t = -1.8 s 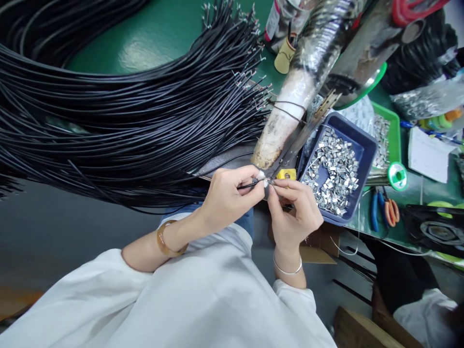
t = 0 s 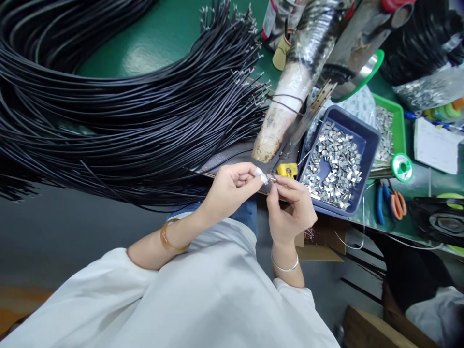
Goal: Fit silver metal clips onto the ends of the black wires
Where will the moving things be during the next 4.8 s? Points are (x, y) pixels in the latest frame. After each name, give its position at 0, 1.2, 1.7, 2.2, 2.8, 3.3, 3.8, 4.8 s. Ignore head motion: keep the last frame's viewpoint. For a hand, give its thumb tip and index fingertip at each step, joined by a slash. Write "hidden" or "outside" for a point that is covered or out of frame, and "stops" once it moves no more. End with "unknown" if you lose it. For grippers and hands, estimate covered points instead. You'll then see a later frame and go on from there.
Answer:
black wire: (248, 180) (253, 197) hidden hidden hidden hidden hidden hidden
black wire: hidden hidden hidden hidden (247, 223) (245, 184) (248, 190) (244, 196)
silver metal clip: (272, 178) (274, 198) hidden hidden hidden hidden hidden hidden
silver metal clip: hidden hidden hidden hidden (334, 174) (279, 186) (271, 189) (267, 194)
thin solder wire: (347, 245) (354, 243) (356, 248) (357, 251) (356, 253) (346, 253) (349, 249) (344, 250)
left hand: (270, 180)/(262, 186) (265, 200)/(263, 205) unknown
right hand: (271, 188)/(273, 190) (299, 197)/(309, 198) unknown

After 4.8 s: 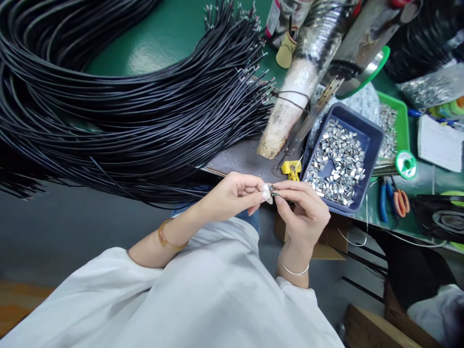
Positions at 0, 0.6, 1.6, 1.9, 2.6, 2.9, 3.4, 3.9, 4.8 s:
black wire: (250, 191) (250, 195) (253, 174) (254, 173) (253, 175) (253, 174) (253, 175) (254, 174) (248, 183)
silver metal clip: (273, 189) (275, 194) (276, 175) (278, 171) (279, 172) (278, 171) (279, 173) (280, 171) (274, 184)
thin solder wire: (350, 243) (350, 243) (352, 240) (351, 237) (350, 235) (351, 234) (351, 236) (351, 232) (347, 240)
left hand: (276, 197)/(264, 205) (270, 197)/(271, 202) (275, 179)/(271, 182) (275, 175)/(272, 178) (274, 176)/(274, 180) (275, 175)/(277, 176) (273, 178)/(272, 182) (274, 177)/(277, 181) (265, 185)/(254, 204)
right hand: (276, 195)/(273, 192) (276, 191)/(273, 196) (278, 187)/(278, 189) (279, 183)/(280, 184) (279, 182)/(279, 182) (278, 180)/(278, 180) (280, 183)/(283, 185) (277, 178)/(278, 180) (281, 191)/(282, 186)

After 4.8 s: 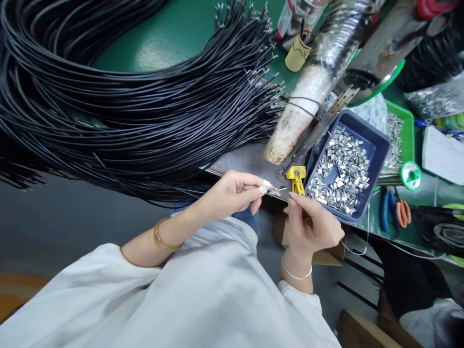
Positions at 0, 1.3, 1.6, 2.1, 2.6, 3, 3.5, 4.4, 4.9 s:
black wire: (252, 188) (257, 178) (255, 185) hidden hidden hidden hidden hidden hidden
black wire: hidden hidden hidden hidden (236, 172) (255, 192) (259, 193) (258, 187) (256, 181)
silver metal clip: (279, 190) (284, 179) (282, 183) hidden hidden hidden hidden hidden hidden
silver metal clip: hidden hidden hidden hidden hidden (296, 194) (284, 191) (286, 181) (286, 183)
thin solder wire: (353, 252) (357, 244) (357, 245) (360, 251) (361, 255) (357, 264) (360, 259) (357, 256) (355, 253)
left hand: (270, 190)/(258, 209) (279, 182)/(282, 182) (276, 186)/(280, 188) (243, 138)/(239, 127) (256, 178)/(254, 174) (280, 196)/(277, 193) (287, 202)/(277, 206) (273, 191)/(277, 191) (277, 188)/(279, 191)
right hand: (285, 197)/(287, 193) (283, 189)/(287, 192) (284, 194)/(288, 197) (346, 191)/(349, 195) (339, 181)/(339, 185) (305, 197)/(308, 204) (286, 194)/(284, 194) (294, 192)/(289, 190) (290, 193)/(294, 193)

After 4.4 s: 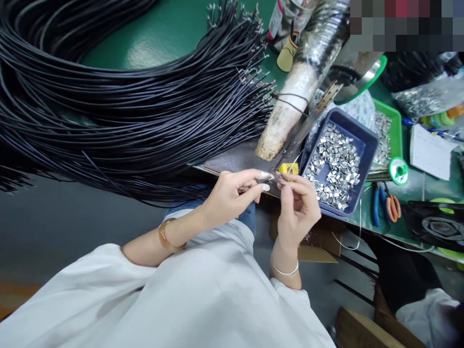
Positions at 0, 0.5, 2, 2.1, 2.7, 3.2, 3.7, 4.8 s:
black wire: (251, 184) (248, 177) (249, 175) (249, 175) (247, 173) (249, 188) (247, 193) (250, 177)
silver metal clip: (278, 177) (277, 178) (276, 173) (276, 173) (273, 172) (279, 186) (270, 188) (276, 175)
thin solder wire: (346, 246) (344, 244) (345, 238) (345, 239) (345, 235) (345, 242) (341, 246) (348, 238)
left hand: (266, 187)/(269, 187) (268, 184)/(270, 187) (267, 178)/(272, 183) (267, 178)/(273, 181) (266, 176)/(271, 180) (265, 188)/(263, 196) (261, 194)/(268, 199) (272, 180)/(270, 180)
right hand: (286, 188)/(281, 185) (282, 189)/(286, 188) (274, 186)/(277, 187) (273, 186)/(277, 188) (271, 183)/(273, 185) (283, 185)/(286, 186) (268, 190)/(269, 191) (275, 184)/(279, 187)

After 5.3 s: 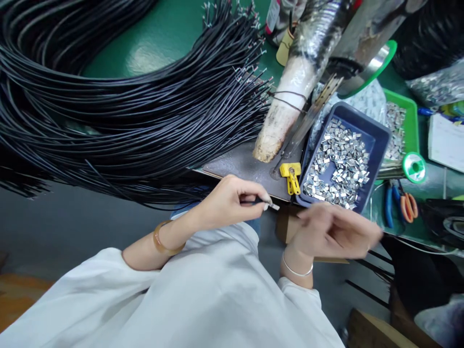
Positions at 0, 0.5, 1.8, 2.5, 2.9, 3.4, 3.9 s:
black wire: hidden (213, 138) (247, 186) (249, 192) (247, 191) (248, 190) (248, 197)
silver metal clip: hidden (335, 176) (279, 183) (275, 188) stops
thin solder wire: (359, 250) (363, 253) (355, 260) (354, 256) (352, 255) stops
left hand: (265, 205)/(267, 208) (226, 133)/(225, 133) (272, 194)/(266, 192) (272, 196)/(270, 198) (270, 194)/(268, 196) stops

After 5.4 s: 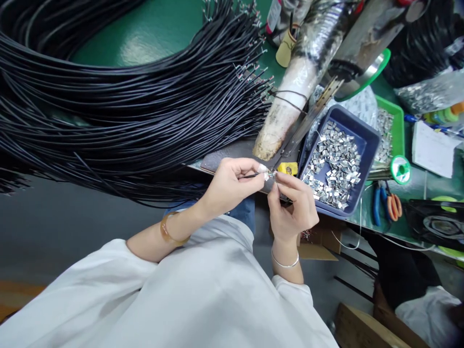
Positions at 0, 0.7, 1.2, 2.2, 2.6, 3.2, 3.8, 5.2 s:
black wire: (249, 175) (249, 173) (249, 178) (249, 179) (249, 182) (248, 177) (246, 177) (243, 186)
left hand: (270, 178)/(268, 180) (269, 177)/(270, 180) (267, 182)/(266, 185) (266, 183)/(260, 187) (267, 183)/(265, 190) (266, 178)/(266, 184) (264, 180)/(266, 185) (262, 186)/(262, 186)
right hand: (272, 186)/(273, 186) (273, 181)/(273, 180) (275, 185)/(277, 185) (315, 202)/(335, 198) (274, 186)/(276, 185) (271, 182)/(272, 180) (267, 186)/(269, 189) (297, 198)/(302, 196)

